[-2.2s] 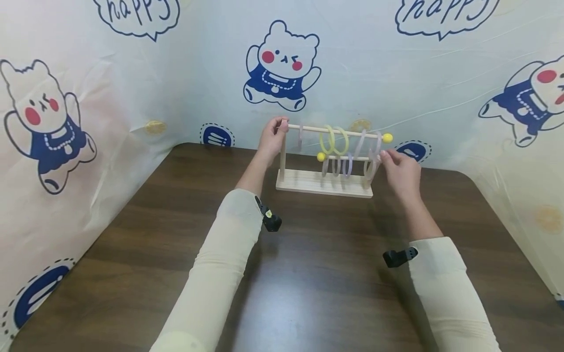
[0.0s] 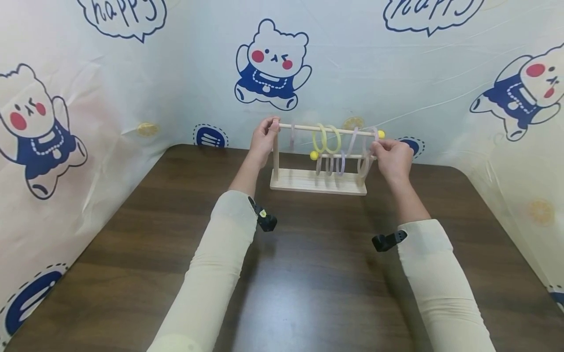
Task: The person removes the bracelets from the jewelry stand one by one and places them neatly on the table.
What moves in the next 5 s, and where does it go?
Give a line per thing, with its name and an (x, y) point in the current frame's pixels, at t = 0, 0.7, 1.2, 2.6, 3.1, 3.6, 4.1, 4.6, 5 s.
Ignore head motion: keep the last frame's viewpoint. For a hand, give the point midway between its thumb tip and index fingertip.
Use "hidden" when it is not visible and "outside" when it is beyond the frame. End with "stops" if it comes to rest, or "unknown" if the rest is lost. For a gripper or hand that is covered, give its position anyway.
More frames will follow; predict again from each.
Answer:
pale lilac bangle bracelet: (374, 143) (377, 141) (382, 140) (388, 128) (375, 127) (357, 137) (339, 145) (327, 157) (313, 170)
right hand: (367, 142) (373, 139) (375, 140) (386, 130) (373, 131) (360, 138) (343, 146) (332, 157) (319, 168)

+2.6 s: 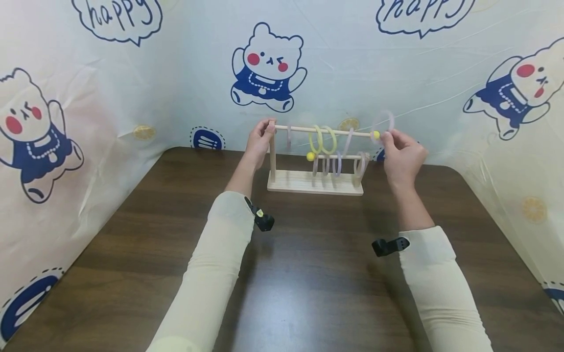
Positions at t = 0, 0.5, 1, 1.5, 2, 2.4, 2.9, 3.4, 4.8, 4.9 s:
pale lilac bangle bracelet: (382, 128) (370, 128) (352, 137) (334, 145) (323, 158) (309, 171) (304, 180) (299, 190) (296, 207) (297, 207)
right hand: (380, 130) (368, 132) (355, 139) (339, 147) (328, 157) (315, 169) (308, 179) (303, 186) (298, 201) (298, 202)

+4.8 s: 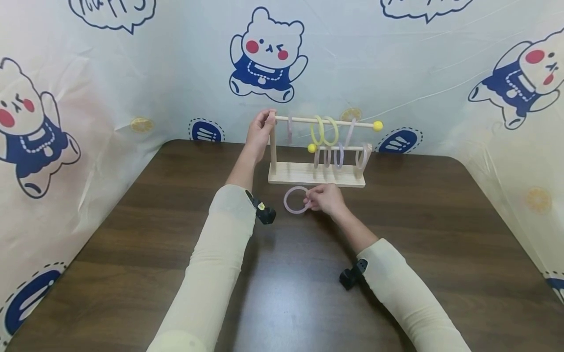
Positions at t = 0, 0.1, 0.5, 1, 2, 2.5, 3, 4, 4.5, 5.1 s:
right hand: (299, 194) (298, 195) (297, 198) (297, 204) (301, 206) (306, 197) (319, 174) (341, 138) stops

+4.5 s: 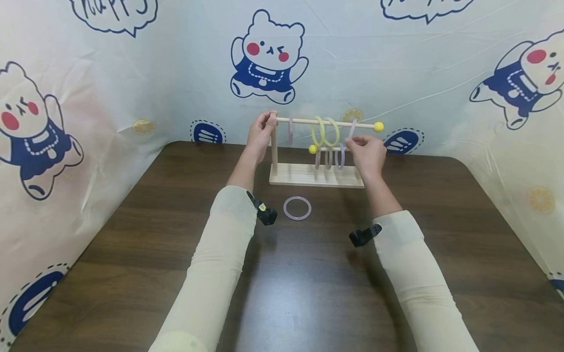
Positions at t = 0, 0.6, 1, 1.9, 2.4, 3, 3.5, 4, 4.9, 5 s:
pale lilac bangle bracelet: (352, 133) (353, 133) (353, 133) (353, 131) (353, 130) (356, 129) (361, 129) (367, 130) (374, 131) (375, 131)
right hand: (341, 138) (343, 136) (347, 137) (349, 136) (352, 134) (355, 133) (360, 133) (364, 135) (372, 136) (372, 136)

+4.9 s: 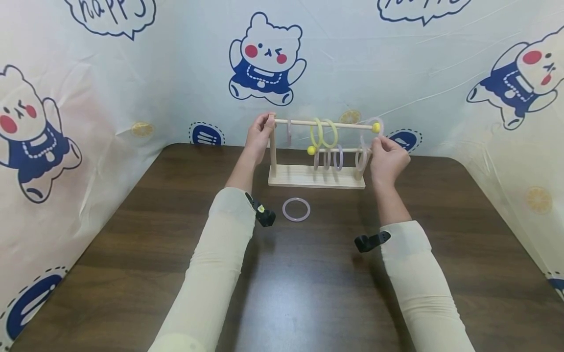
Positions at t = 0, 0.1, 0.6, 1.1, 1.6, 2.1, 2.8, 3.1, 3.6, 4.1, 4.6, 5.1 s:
pale lilac bangle bracelet: (372, 132) (373, 132) (373, 133) (373, 136) (367, 141) (363, 144) (359, 146) (356, 148) (352, 153) (346, 159) (341, 166) (337, 173)
right hand: (370, 137) (370, 137) (368, 137) (370, 140) (366, 146) (361, 148) (359, 150) (358, 150) (355, 154) (350, 159) (345, 163) (340, 168)

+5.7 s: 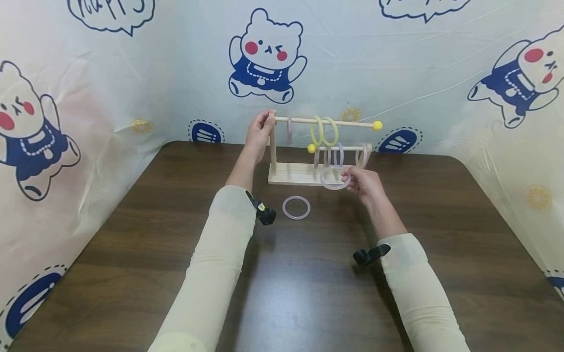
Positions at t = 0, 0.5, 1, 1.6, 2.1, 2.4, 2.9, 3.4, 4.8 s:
pale lilac bangle bracelet: (335, 177) (334, 184) (332, 190) (330, 198) (330, 201) (330, 202) (329, 206) stops
right hand: (337, 174) (336, 179) (334, 184) (330, 190) (328, 194) (329, 196) (331, 203) (332, 207) (336, 181)

